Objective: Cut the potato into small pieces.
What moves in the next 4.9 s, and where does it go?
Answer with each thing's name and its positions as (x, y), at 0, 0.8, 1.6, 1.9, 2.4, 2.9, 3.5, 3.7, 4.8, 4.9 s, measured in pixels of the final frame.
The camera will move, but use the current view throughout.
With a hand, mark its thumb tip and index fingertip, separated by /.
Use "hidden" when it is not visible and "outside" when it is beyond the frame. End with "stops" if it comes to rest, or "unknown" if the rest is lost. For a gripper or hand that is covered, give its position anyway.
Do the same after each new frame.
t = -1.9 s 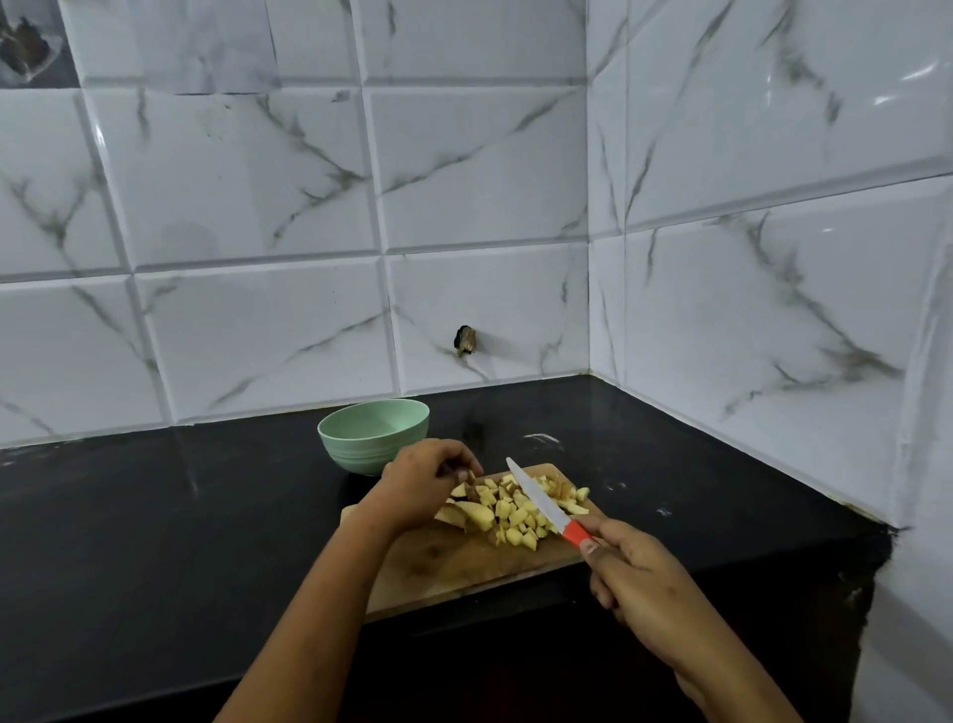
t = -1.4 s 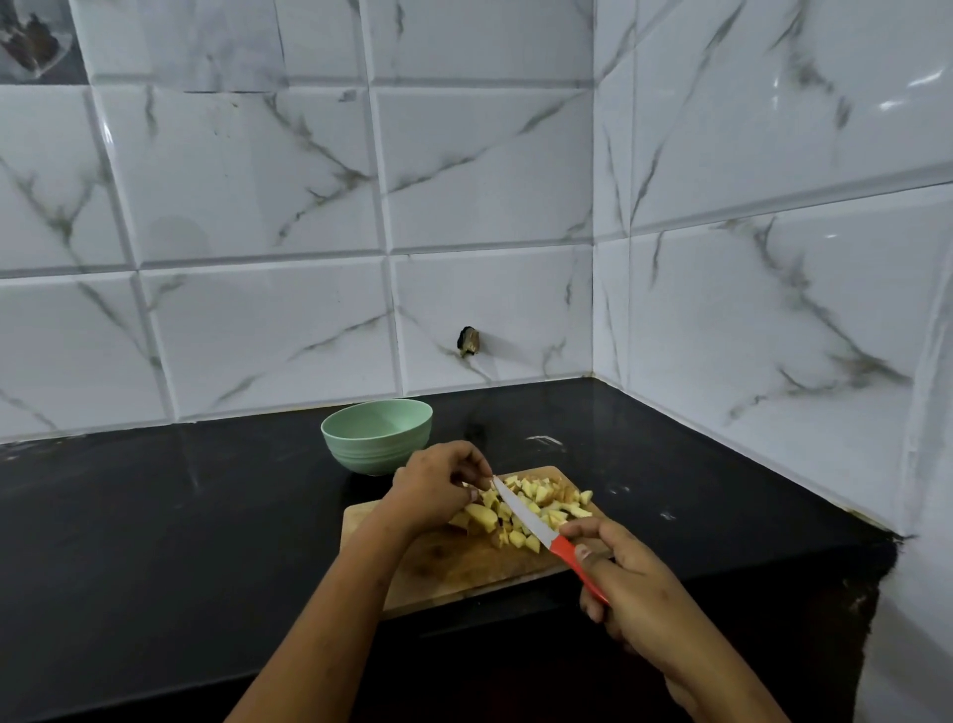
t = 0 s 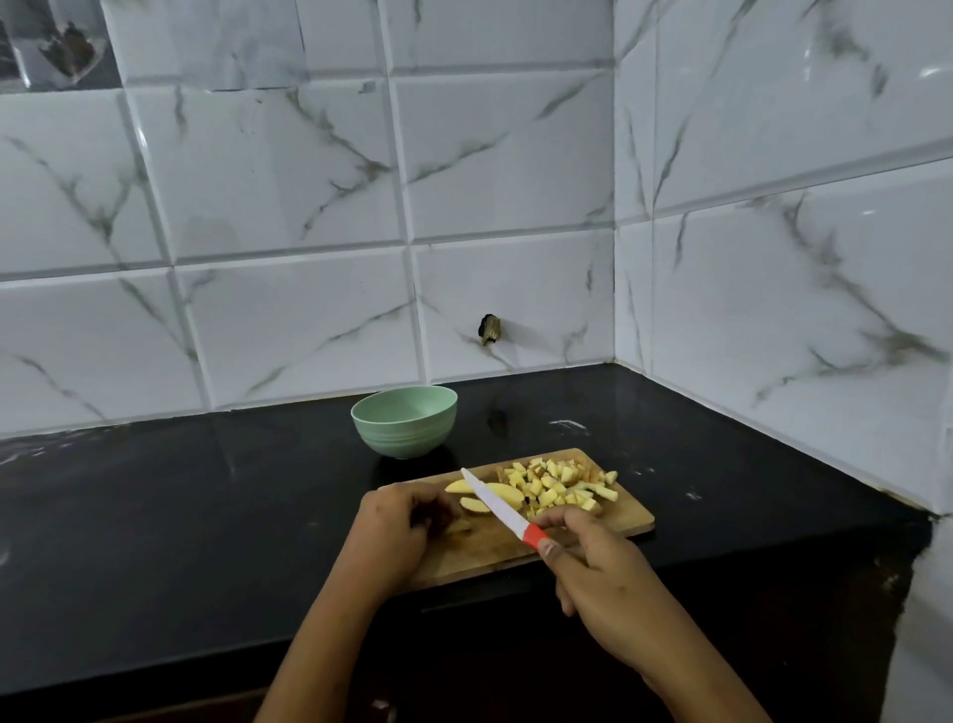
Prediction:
red-handled knife: (518, 525) (472, 531) (467, 541) (477, 550) (473, 544) (455, 541) (512, 561) (541, 565) (560, 524) (560, 518)
small potato slice: (442, 514) (447, 530) (445, 537) (440, 536) (436, 532) (433, 537) (432, 522) (436, 524) hidden hidden
left hand: (418, 518)/(463, 517) (462, 520)/(466, 512) (457, 523)/(462, 514) (431, 527)/(459, 521) (444, 520)/(450, 505) (438, 518)/(445, 509) (437, 532)/(433, 519) (435, 527)/(432, 506) (451, 494)/(480, 481) (467, 505)/(492, 495)
right hand: (538, 530)/(522, 519) (513, 581)/(481, 503) (484, 555)/(460, 512) (503, 568)/(472, 527) (487, 547)/(467, 505) (472, 545)/(449, 522) (536, 553)/(517, 553) (573, 550)/(564, 590) (589, 534)/(573, 547) (590, 531)/(572, 531)

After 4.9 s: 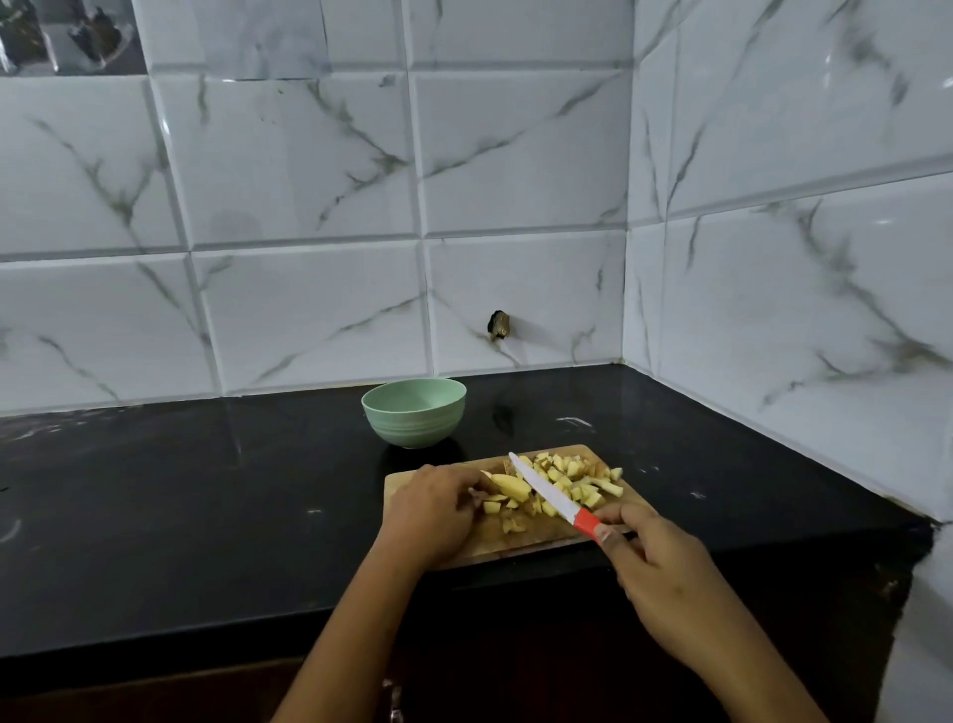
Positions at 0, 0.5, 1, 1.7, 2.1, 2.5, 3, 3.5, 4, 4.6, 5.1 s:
red-handled knife: (567, 508) (537, 540) (535, 525) (492, 524) (483, 527) (471, 516) (526, 511) (519, 530) (494, 542) (483, 532) (491, 544)
thin potato slice: (487, 496) (470, 504) (477, 516) (466, 519) (461, 520) (462, 524) (463, 514) (467, 515) (464, 522) (464, 523) (457, 525)
left hand: (475, 494)/(500, 487) (476, 492)/(468, 487) (481, 508)/(482, 506) (471, 514)/(465, 503) (469, 511)/(465, 505) (471, 513)/(466, 504) (462, 497)/(449, 477) (466, 503)/(474, 495) (465, 518)/(459, 515) (462, 519)/(453, 517) (462, 517)/(451, 509)
right hand: (597, 522)/(579, 522) (565, 535)/(544, 516) (555, 519)/(541, 504) (509, 523)/(494, 482) (504, 542)/(484, 497) (504, 559)/(479, 493) (547, 514)/(534, 474) (542, 544)/(529, 503) (518, 588)/(505, 509) (522, 594)/(495, 504) (515, 558)/(497, 501)

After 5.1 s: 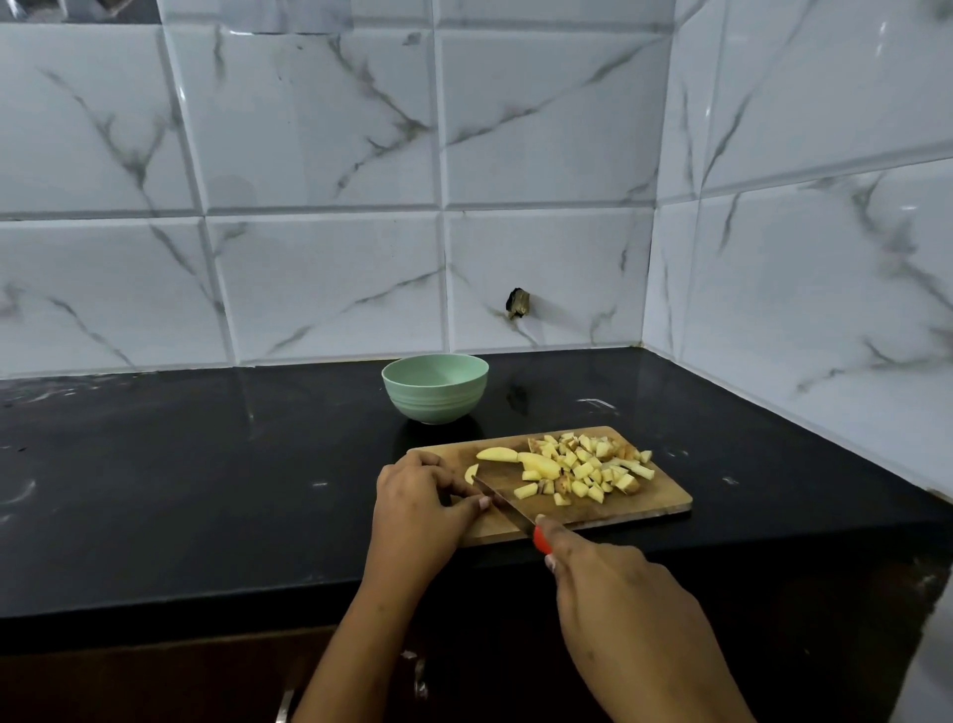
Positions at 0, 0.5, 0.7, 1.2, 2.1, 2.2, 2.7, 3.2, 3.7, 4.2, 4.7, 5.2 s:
red-handled knife: (524, 522) (509, 519) (506, 515) (574, 503) (537, 504) (534, 506) (532, 511) (523, 500) (578, 471) (607, 474) (608, 476) (615, 484)
thin potato slice: (485, 501) (484, 500) (485, 499) (508, 490) hidden hidden hidden hidden hidden hidden hidden hidden
left hand: (490, 493)/(478, 485) (485, 493)/(476, 490) (483, 494)/(477, 491) (508, 471)/(497, 459) (480, 483)/(499, 479) (481, 487)/(501, 485) (495, 485)/(501, 482) (495, 484)/(494, 489) (517, 473)/(516, 471) (523, 453)/(538, 441) (463, 453)/(483, 439) (523, 479)/(553, 454)
right hand: (550, 537)/(530, 479) (560, 579)/(527, 485) (548, 585)/(518, 482) (604, 507)/(581, 457) (563, 504)/(546, 459) (558, 507)/(542, 464) (563, 526)/(545, 469) (552, 522)/(533, 463) (597, 489)/(585, 450) (635, 505)/(618, 466) (640, 502)/(622, 462) (647, 506)/(629, 465)

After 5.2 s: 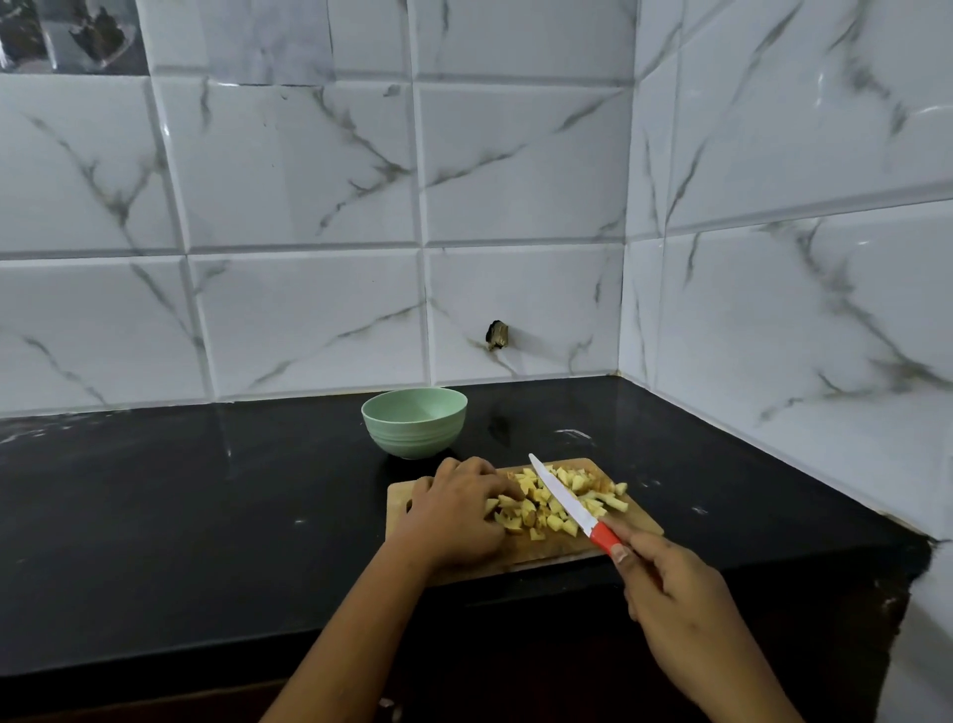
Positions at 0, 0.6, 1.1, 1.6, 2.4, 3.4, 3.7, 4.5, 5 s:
red-handled knife: (585, 519) (586, 523) (578, 524) (579, 522) (544, 510) (567, 477) (577, 479) (562, 483) (588, 487)
long potato slice: hidden hidden hidden (487, 489) (474, 487) hidden hidden (479, 440) (515, 446)
thick potato wedge: hidden hidden (514, 493) (497, 500) (470, 511) stops
left hand: (498, 515)/(527, 489) (507, 495)/(527, 480) (509, 498)/(516, 478) (485, 477)/(499, 466) (454, 492)/(444, 477) (509, 472)/(535, 457) (504, 475)/(510, 467) (474, 439)/(476, 441) (513, 447)/(514, 457)
right hand: (615, 541)/(598, 500) (612, 544)/(595, 506) (604, 547)/(584, 510) (606, 543)/(590, 508) (574, 513)/(553, 479) (592, 473)/(579, 450) (597, 476)/(589, 448) (580, 484)/(571, 456) (614, 499)/(601, 473)

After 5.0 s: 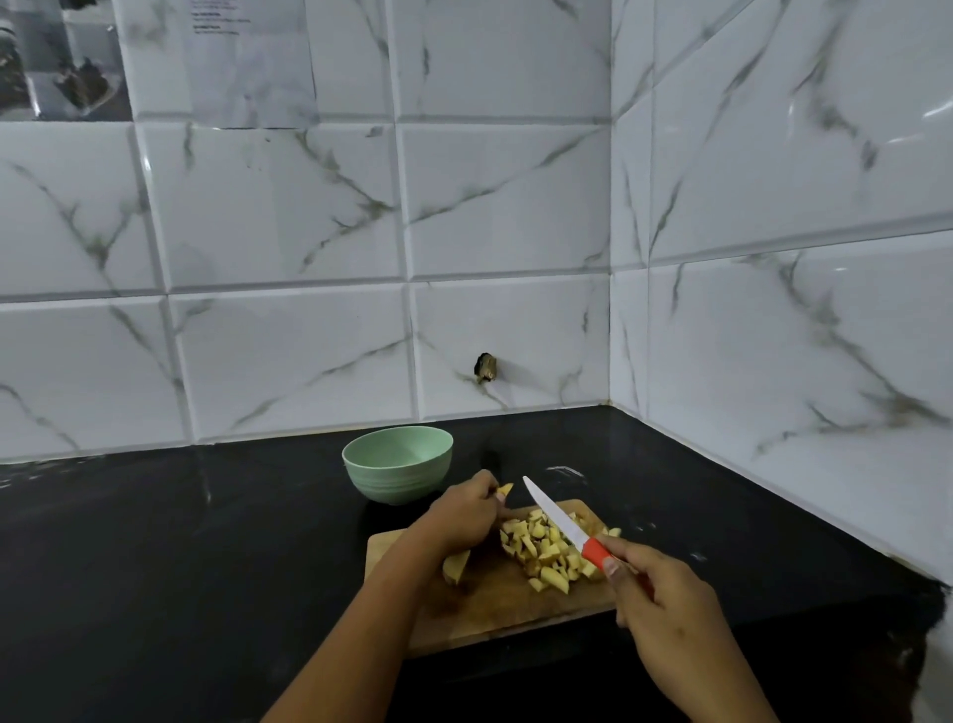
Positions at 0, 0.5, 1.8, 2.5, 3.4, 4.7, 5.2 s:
red-handled knife: (579, 538) (537, 577) (543, 532) (546, 608) (537, 601) (521, 609) (563, 579)
long potato slice: (503, 490) (419, 564) (443, 550) (497, 587) (498, 583) (493, 582) hidden
left hand: (500, 492)/(502, 502) (420, 565)/(412, 583) (452, 540)/(451, 548) (510, 565)/(496, 561) (499, 565)/(493, 560) (497, 566)/(495, 571) (505, 532)/(512, 522)
right hand: (607, 552)/(592, 522) (569, 590)/(546, 546) (555, 562)/(560, 529) (564, 628)/(555, 589) (557, 634)/(541, 587) (544, 659)/(527, 599) (587, 601)/(568, 587)

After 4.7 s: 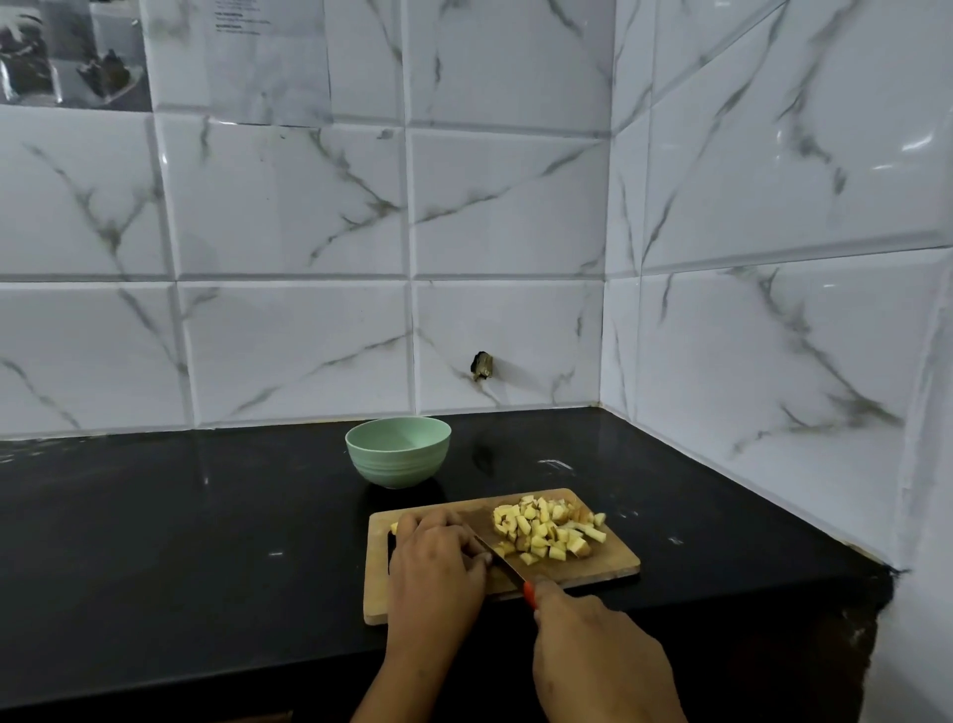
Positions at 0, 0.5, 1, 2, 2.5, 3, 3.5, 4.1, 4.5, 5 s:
red-handled knife: (514, 575) (553, 549) (553, 563) (511, 572) (486, 551) (515, 555) (523, 565) (519, 546) (536, 581) (518, 576)
thick potato wedge: hidden hidden (456, 539) (484, 557) (485, 549) (472, 551) (477, 537) (487, 533) (488, 563) (485, 563)
left hand: (492, 540)/(490, 545) (500, 511)/(507, 504) (454, 523)/(447, 510) (494, 548)/(483, 528) (491, 549)/(483, 535) (486, 545)/(477, 524) (460, 521)/(480, 510) (474, 523)/(475, 517) (485, 551)/(480, 546) (483, 549)/(478, 555)
right hand: (534, 618)/(519, 568) (574, 569)/(557, 555) (568, 572)/(551, 564) (525, 587)/(512, 525) (515, 586)/(490, 532) (529, 560)/(516, 513) (546, 573)/(523, 547) (539, 560)/(517, 532) (545, 580)/(533, 522) (543, 609)/(519, 539)

